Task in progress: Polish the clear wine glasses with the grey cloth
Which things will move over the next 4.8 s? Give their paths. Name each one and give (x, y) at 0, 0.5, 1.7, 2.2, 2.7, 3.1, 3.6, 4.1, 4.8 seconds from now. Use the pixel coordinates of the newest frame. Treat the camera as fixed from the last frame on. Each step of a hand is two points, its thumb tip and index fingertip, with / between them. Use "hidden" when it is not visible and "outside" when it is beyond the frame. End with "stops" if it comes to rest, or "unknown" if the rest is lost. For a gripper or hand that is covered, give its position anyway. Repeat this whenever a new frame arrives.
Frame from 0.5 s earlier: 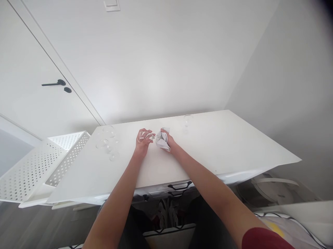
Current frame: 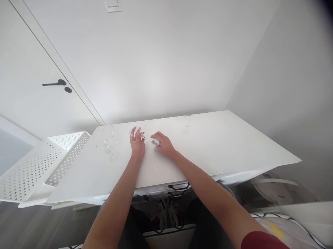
grey cloth: (156, 142) (151, 148) (157, 142) (167, 137) (169, 136) (166, 137) (162, 137) (162, 136) (158, 133)
clear wine glass: (139, 135) (148, 134) (158, 130) (178, 125) (181, 123) stops
clear wine glass: (108, 149) (108, 149) (108, 149) (108, 149) (108, 149) (108, 149) (108, 149) (105, 146) (128, 136)
left hand: (139, 132)/(136, 127) (152, 135)/(146, 127) (150, 133)/(147, 128) (148, 132)/(149, 132) (147, 132)/(149, 134) (143, 132)/(145, 136) (119, 145)/(112, 148) (117, 145)/(97, 150) (137, 137)/(127, 131)
right hand: (159, 144)/(151, 138) (155, 149)/(148, 146) (160, 144)/(158, 142) (170, 140)/(172, 137) (172, 138)/(175, 135) (169, 139)/(169, 138) (165, 139)/(165, 138) (165, 139)/(165, 139) (162, 130)/(162, 130)

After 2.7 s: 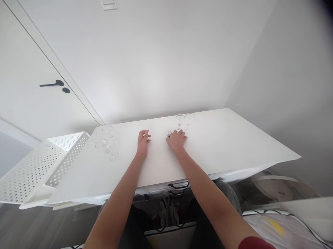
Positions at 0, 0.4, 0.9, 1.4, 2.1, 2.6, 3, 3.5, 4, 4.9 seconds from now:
grey cloth: (169, 135) (166, 136) (162, 136) (162, 135) (158, 132) (164, 132) (159, 136) (162, 130) (158, 135) (155, 139)
clear wine glass: (107, 149) (107, 149) (107, 149) (105, 147) (127, 136) (147, 135) (150, 134) (146, 135) stops
left hand: (146, 132)/(149, 133) (143, 132)/(145, 135) (118, 146)/(112, 148) (117, 146)/(97, 151) (136, 136)/(126, 131) (154, 134)/(152, 129) (156, 138)/(156, 131) (150, 133)/(149, 129) stops
right hand: (172, 137)/(174, 135) (169, 138)/(169, 137) (165, 138)/(165, 138) (165, 138)/(165, 138) (161, 130)/(162, 130) (162, 131)/(164, 131) (157, 139)/(155, 131) (161, 130)/(162, 127) (156, 137)/(159, 136) (155, 144)/(155, 136)

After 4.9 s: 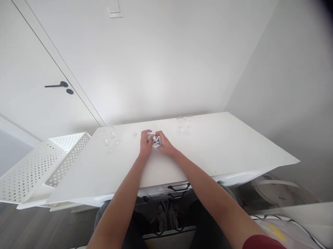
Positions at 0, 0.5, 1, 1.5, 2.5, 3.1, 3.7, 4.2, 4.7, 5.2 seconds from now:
grey cloth: (156, 140) (160, 134) (159, 135) (158, 139) (162, 134) (168, 132) (166, 130) (166, 131) (162, 138) (163, 136)
clear wine glass: (148, 137) (150, 135) (148, 135) (148, 135) (153, 135) (158, 137) (155, 136) (151, 131) (145, 129) (155, 131)
left hand: (153, 135)/(152, 132) (155, 137)/(153, 129) (152, 135)/(152, 129) (151, 134)/(152, 130) (155, 135)/(154, 130) (162, 139)/(159, 142) (157, 137)/(155, 139) (152, 134)/(152, 138) (157, 136)/(150, 139) (158, 137)/(154, 143)
right hand: (155, 145)/(156, 138) (158, 134)/(162, 137) (159, 139)/(160, 138) (156, 144)/(158, 134) (160, 136)/(164, 132) (167, 130)/(170, 128) (166, 135)/(168, 128) (175, 125)/(167, 129) (166, 128)/(168, 131) (167, 129)/(166, 129)

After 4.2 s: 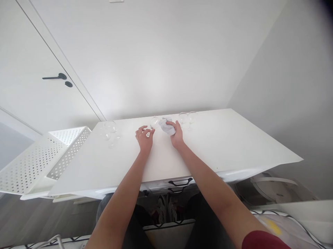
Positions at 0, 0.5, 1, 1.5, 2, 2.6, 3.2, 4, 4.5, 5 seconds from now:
grey cloth: (167, 127) (163, 134) (165, 132) (165, 134) (163, 137) (166, 133) (169, 136) (167, 136) (161, 135) (160, 138)
clear wine glass: (152, 127) (145, 125) (156, 127) (164, 130) (166, 132) (165, 131) (166, 133) (165, 133) (162, 131) (154, 134)
left hand: (153, 130)/(153, 133) (158, 132)/(151, 135) (159, 133)/(155, 139) (164, 144)/(159, 144) unknown
right hand: (177, 121)/(168, 125) (168, 124)/(169, 128) (168, 125)/(168, 125) (164, 129)/(163, 127) (170, 123)/(169, 123) (176, 122)/(168, 123) (171, 122)/(166, 126) (172, 123)/(169, 126) (156, 133)/(157, 130) (159, 129)/(156, 137)

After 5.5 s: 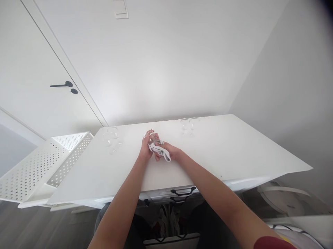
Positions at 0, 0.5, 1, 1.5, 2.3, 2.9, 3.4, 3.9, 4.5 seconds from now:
grey cloth: (159, 149) (157, 152) (160, 153) (160, 141) (164, 145) (156, 151) (156, 152) (153, 144) (158, 145)
clear wine glass: (154, 140) (150, 140) (150, 141) (147, 138) (151, 138) (152, 139) (152, 139) (150, 139) (146, 141)
left hand: (150, 133)/(152, 132) (146, 136)/(149, 134) (144, 139)/(148, 137) (147, 136)/(143, 132) (149, 135)/(148, 133) (153, 137)/(154, 137) (148, 134)/(153, 136) (145, 132)/(151, 132) (142, 134)/(143, 134)
right hand: (153, 144)/(154, 150) (152, 149)/(152, 152) (154, 147)/(154, 150) (161, 134)/(158, 136) (161, 135)/(162, 140) (151, 148)/(153, 148) (152, 144)/(153, 147) (150, 147)/(148, 134) (158, 136)/(157, 143)

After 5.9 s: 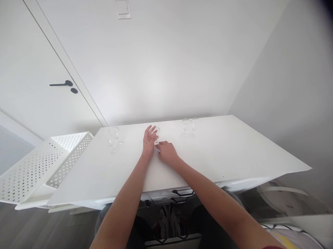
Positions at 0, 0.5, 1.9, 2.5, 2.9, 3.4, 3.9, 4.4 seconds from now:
grey cloth: (158, 149) (184, 148) (193, 144) (169, 140) (155, 139) (160, 135) (157, 141) (160, 139)
clear wine glass: (156, 135) (187, 131) (195, 129) stops
clear wine glass: (110, 142) (110, 142) (110, 142) (111, 145) (112, 146) (143, 138) (150, 139) (151, 139)
left hand: (155, 133)/(152, 127) (150, 131)/(152, 133) (147, 136)/(150, 142) (101, 147)/(110, 145) (102, 148)/(111, 145) (147, 135)/(145, 133) (152, 141)/(154, 136) (155, 142)/(154, 135)
right hand: (161, 151)/(157, 150) (185, 150)/(183, 145) (195, 147)/(196, 145) (175, 140)/(174, 139) (163, 143)/(159, 136) (165, 137)/(162, 134) (157, 144)/(158, 129) (163, 137)/(163, 130)

